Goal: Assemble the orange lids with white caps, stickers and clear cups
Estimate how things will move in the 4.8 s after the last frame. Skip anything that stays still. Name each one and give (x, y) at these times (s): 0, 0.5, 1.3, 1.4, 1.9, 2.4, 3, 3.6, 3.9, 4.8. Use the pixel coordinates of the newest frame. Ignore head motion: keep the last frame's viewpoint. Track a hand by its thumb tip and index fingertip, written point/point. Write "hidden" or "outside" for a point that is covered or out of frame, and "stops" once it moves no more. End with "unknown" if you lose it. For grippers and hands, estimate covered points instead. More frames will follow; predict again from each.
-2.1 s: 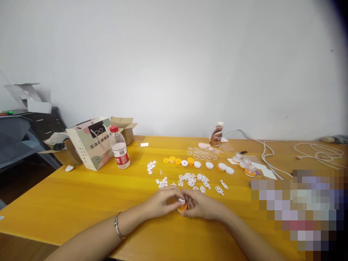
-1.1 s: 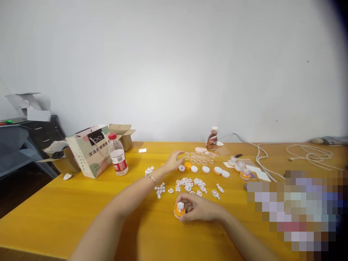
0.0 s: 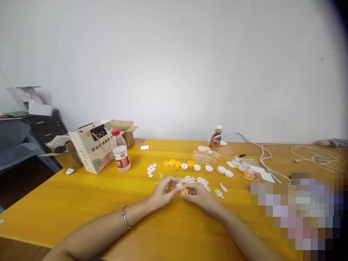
orange lid with white cap and figure: (184, 191) (183, 193) (184, 193) (182, 193) (184, 191) (183, 191) (184, 190) (183, 193) (199, 172) hidden
clear plastic cup: (177, 184) (179, 185) (179, 189) (178, 190) (178, 187) (178, 187) (179, 188) (178, 190) (197, 169) hidden
left hand: (181, 187)/(181, 180) (179, 188)/(181, 180) (176, 188)/(184, 187) (175, 190)/(186, 187) (178, 189)/(182, 178) (177, 189)/(181, 176) (177, 188)/(181, 185) (181, 194)/(183, 188) (180, 191)/(180, 172) (151, 171)/(153, 170)
right hand: (182, 193)/(180, 193) (182, 193)/(181, 197) (180, 196)/(178, 196) (180, 195)/(177, 195) (180, 195)/(177, 191) (180, 194)/(177, 192) (181, 194)/(177, 190) (182, 198)/(179, 196) (196, 173)/(195, 169) unknown

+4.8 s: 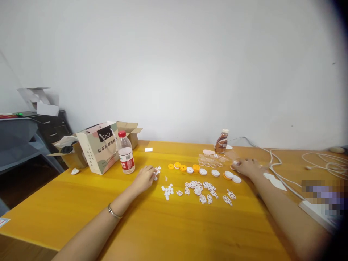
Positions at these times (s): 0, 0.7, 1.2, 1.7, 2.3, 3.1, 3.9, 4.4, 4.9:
small white disc: (156, 173) (187, 217) (186, 217) (186, 217) hidden hidden hidden hidden hidden
orange lid: (171, 166) (171, 166) (171, 166) (182, 201) (186, 215) (186, 215) (186, 213) stops
left hand: (156, 174)/(158, 173) (188, 216)/(187, 216) (173, 168)/(172, 166) (183, 206)/(184, 193) (171, 186)/(172, 185) (167, 178)/(165, 181) (185, 211)/(182, 210) (184, 213)/(183, 212) (185, 214)/(184, 213)

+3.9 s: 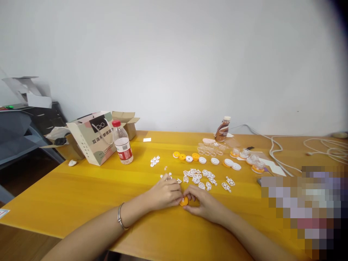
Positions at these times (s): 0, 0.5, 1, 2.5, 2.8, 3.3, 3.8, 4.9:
orange lid: (184, 201) (186, 200) (186, 200) (186, 191) (186, 191) (188, 183) stops
small white gear: hidden hidden hidden hidden hidden (165, 183) (174, 183) (186, 186)
left hand: (183, 198)/(181, 197) (183, 200)/(181, 199) (183, 201)/(182, 200) (184, 193)/(183, 191) (183, 192)/(184, 189) (165, 187)/(168, 182) (173, 186)/(175, 186) (169, 190)/(169, 188)
right hand: (187, 205)/(186, 201) (186, 205)/(186, 199) (186, 205)/(183, 193) (184, 198)/(183, 188) (184, 196)/(183, 186) (188, 186)/(187, 179) stops

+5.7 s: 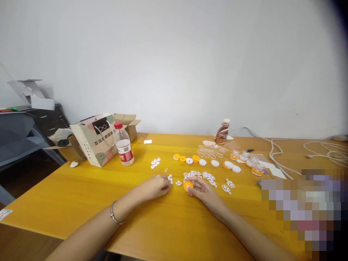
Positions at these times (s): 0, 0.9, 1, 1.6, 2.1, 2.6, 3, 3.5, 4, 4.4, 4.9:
orange lid: (188, 186) (184, 192) (182, 194) (182, 195) (184, 191) (185, 200) (186, 200) (187, 188) (187, 191) (187, 193) (184, 203)
small white gear: (189, 188) (184, 195) (183, 197) (182, 198) (184, 195) (187, 203) (187, 204) (188, 192) hidden hidden hidden
small white gear: (169, 186) (181, 189) (181, 191) (181, 191) (183, 188) (184, 195) (185, 197) (187, 186) hidden hidden hidden
round white cap: (202, 162) (202, 162) (202, 162) (202, 162) (202, 162) (202, 162) (203, 163) (178, 179) (184, 190) (184, 193) (183, 201)
left hand: (166, 187)/(168, 191) (181, 188)/(184, 188) (182, 188)/(183, 191) (183, 191)/(180, 190) (183, 184)/(181, 187) (200, 163)/(201, 161) (202, 165)/(201, 165) (176, 180)/(179, 172) (183, 194)/(191, 186) (180, 196)/(191, 188) (181, 204)/(189, 195)
right hand: (188, 187)/(187, 181) (183, 194)/(181, 185) (183, 194)/(182, 185) (183, 196)/(184, 187) (185, 193)/(183, 185) (188, 207)/(184, 193) (190, 209)/(184, 195) (186, 194)/(186, 184) (185, 196)/(184, 187) (185, 198)/(186, 191) (186, 203)/(186, 196)

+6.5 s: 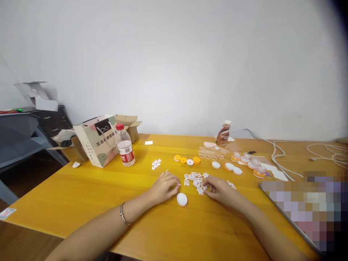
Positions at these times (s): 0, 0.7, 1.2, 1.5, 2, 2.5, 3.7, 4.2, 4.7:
white patterned sticker: (178, 184) (175, 179) (178, 181) (182, 187) (184, 189) (183, 188) (196, 179) (191, 183) (189, 187)
white patterned sticker: (204, 188) (203, 185) (194, 182) (188, 185) (186, 189) (185, 188) (198, 179) (192, 183) (191, 187)
left hand: (179, 186)/(181, 186) (177, 180)/(177, 176) (179, 183)/(181, 179) (184, 191)/(185, 185) (185, 193)/(187, 185) (187, 194)/(186, 187) (186, 188)/(187, 188) (181, 181)/(186, 177) (186, 189)/(193, 182)
right hand: (207, 190)/(204, 188) (205, 185)/(204, 191) (199, 181)/(199, 178) (192, 185)/(192, 184) (189, 187)/(187, 186) (189, 188)/(187, 187) (198, 178)/(198, 177) (192, 186)/(191, 180) (190, 189)/(188, 183)

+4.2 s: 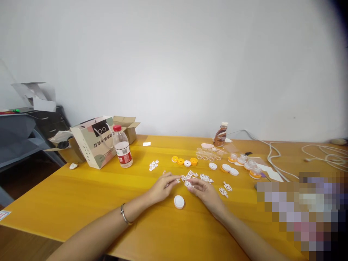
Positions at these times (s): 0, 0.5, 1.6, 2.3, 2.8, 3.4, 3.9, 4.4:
orange lid: (179, 204) (179, 204) (179, 204) (180, 203) (180, 203) (190, 190) (190, 186) (185, 188)
round white cap: (179, 202) (179, 202) (179, 202) (180, 201) (180, 201) (190, 188) (190, 184) (185, 185)
white patterned sticker: (188, 184) (186, 188) (185, 188) (178, 196) (180, 198) (190, 186) (189, 182) (184, 183)
white patterned sticker: (189, 184) (187, 188) (186, 188) (179, 196) (180, 198) (191, 186) (190, 182) (185, 183)
clear plastic cup: (200, 154) (200, 154) (200, 154) (200, 154) (200, 154) (200, 154) (197, 151) (178, 176)
left hand: (178, 182)/(183, 178) (183, 190)/(189, 183) (187, 191)/(189, 185) (181, 200)/(181, 196) (182, 201)/(183, 199) (201, 157)/(204, 152) (195, 151)/(195, 147) (180, 178)/(180, 173)
right hand: (188, 187)/(188, 180) (186, 190)/(185, 183) (187, 188)/(191, 181) (180, 206)/(181, 197) (181, 204)/(182, 199) (189, 192)/(190, 186) (189, 187)/(189, 181) (184, 191)/(183, 182)

